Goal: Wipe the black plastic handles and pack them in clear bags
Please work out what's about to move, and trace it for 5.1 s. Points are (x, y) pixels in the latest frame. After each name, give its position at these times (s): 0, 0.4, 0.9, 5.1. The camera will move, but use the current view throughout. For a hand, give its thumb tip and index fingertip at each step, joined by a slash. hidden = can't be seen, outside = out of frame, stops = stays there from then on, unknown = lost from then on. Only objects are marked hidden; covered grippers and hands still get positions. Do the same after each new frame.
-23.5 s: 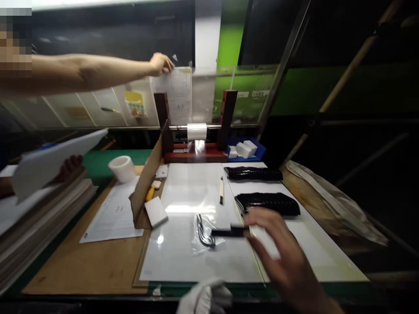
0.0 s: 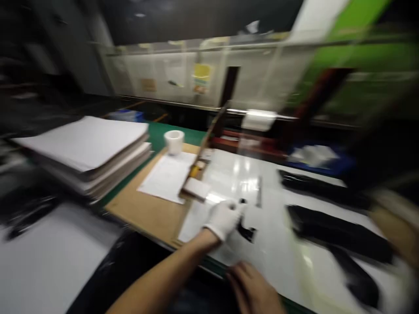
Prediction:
white sponge block: (197, 188) (197, 188) (197, 188) (221, 282)
clear plastic wrapping film: (236, 242) (247, 243) (245, 227) (250, 213)
left hand: (248, 215)/(243, 213) (239, 215)/(240, 208) (238, 207)/(236, 219) unknown
right hand: (230, 274)/(226, 275) (243, 274)/(238, 279) (258, 209)/(254, 205) (233, 280)/(226, 262)

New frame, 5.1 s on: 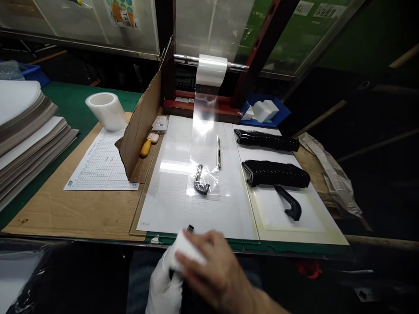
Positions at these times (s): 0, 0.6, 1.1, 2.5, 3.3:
black plastic handle: hidden (173, 262) (177, 243) (179, 252) (187, 252)
white sponge block: (186, 252) (189, 244) (199, 216) (220, 266) (212, 226)
right hand: (192, 258)/(183, 242) (196, 244)/(186, 230) (189, 243)/(179, 228) (212, 260)/(196, 238) (206, 247)/(197, 226)

